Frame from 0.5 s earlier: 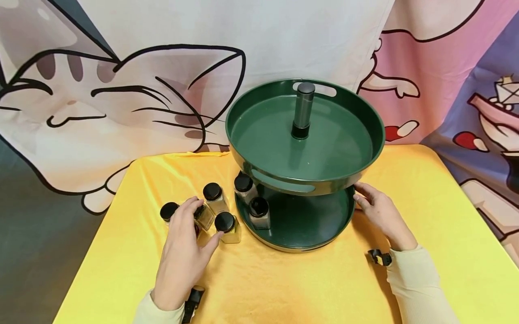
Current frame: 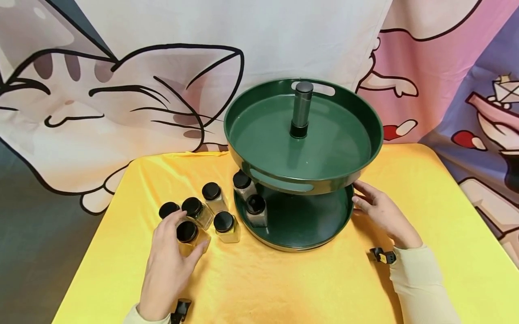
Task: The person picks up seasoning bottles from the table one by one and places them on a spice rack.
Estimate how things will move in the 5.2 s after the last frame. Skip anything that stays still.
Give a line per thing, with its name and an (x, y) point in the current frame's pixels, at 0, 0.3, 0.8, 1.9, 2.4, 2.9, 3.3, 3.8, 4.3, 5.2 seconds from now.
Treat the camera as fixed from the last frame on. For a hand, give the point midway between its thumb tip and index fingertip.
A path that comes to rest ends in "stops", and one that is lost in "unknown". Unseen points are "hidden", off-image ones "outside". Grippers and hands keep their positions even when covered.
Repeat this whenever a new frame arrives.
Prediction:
orange-brown seasoning bottle with black cap: (191, 237) (191, 237) (192, 236) (192, 236) (192, 236) (191, 237) (187, 239) (185, 239) (186, 233) (229, 215)
left hand: (193, 228) (190, 232) (193, 236) (194, 237) (193, 237) (193, 238) (188, 240) (186, 240) (187, 233) (231, 213)
right hand: (353, 188) (352, 188) (352, 190) (348, 195) (348, 197) stops

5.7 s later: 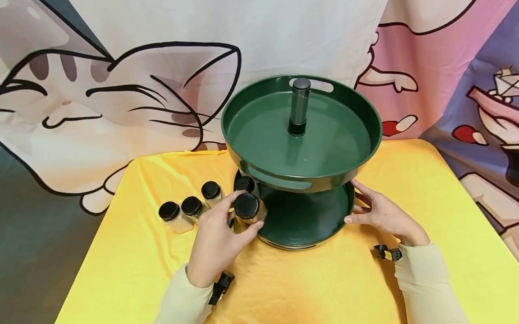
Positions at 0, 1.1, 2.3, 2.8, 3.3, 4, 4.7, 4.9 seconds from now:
orange-brown seasoning bottle with black cap: (251, 209) (267, 214) (266, 216) (266, 217) (261, 215) stops
left hand: (254, 209) (272, 211) (269, 214) (268, 211) (249, 207) (196, 195) (163, 201) (166, 206)

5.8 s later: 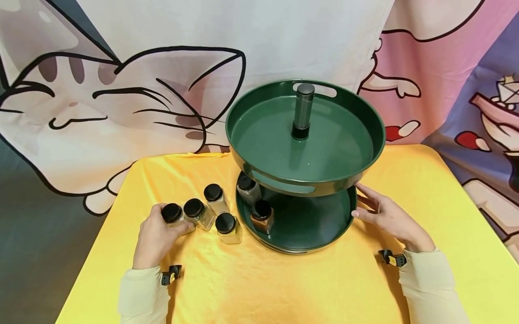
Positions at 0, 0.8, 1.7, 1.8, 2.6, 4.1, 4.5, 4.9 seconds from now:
white seasoning bottle with black cap: (176, 217) (176, 217) (172, 216) (172, 215) (165, 210) (188, 205) (207, 210) (223, 214)
left hand: (178, 218) (174, 219) (171, 217) (171, 217) (165, 210) (191, 205) (210, 209) (226, 212)

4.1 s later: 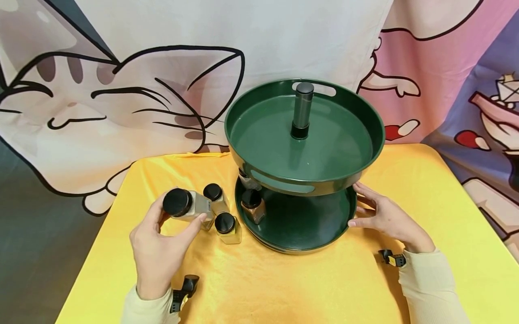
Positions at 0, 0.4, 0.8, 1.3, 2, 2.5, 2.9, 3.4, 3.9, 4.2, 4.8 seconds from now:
white seasoning bottle with black cap: (187, 205) (205, 209) (222, 214) (247, 217) (271, 222) (275, 223) (275, 222) (276, 222) (275, 222) (264, 217) (264, 217)
left hand: (191, 205) (209, 209) (226, 212) (253, 219) (277, 220) (281, 221) (282, 222) (281, 221) (280, 218) (276, 218) (224, 200)

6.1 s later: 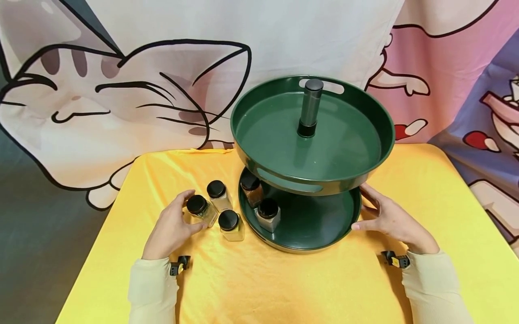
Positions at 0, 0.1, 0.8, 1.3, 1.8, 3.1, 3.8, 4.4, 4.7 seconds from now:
green herb bottle with black cap: (202, 210) (202, 210) (201, 209) (200, 208) (195, 205) (209, 205) (250, 216) (274, 223) (285, 222)
left hand: (198, 208) (199, 208) (200, 211) (200, 209) (192, 207) (208, 207) (252, 218) (279, 224) (289, 222)

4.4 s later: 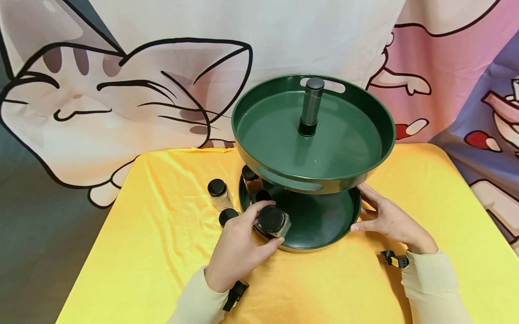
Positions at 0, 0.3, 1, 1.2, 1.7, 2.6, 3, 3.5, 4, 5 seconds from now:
green herb bottle with black cap: (275, 221) (286, 221) (294, 224) (294, 224) (294, 222) (286, 221) stops
left hand: (279, 222) (289, 220) (296, 221) (296, 221) (295, 220) (281, 217) (248, 210) (228, 216) (228, 220) (233, 223)

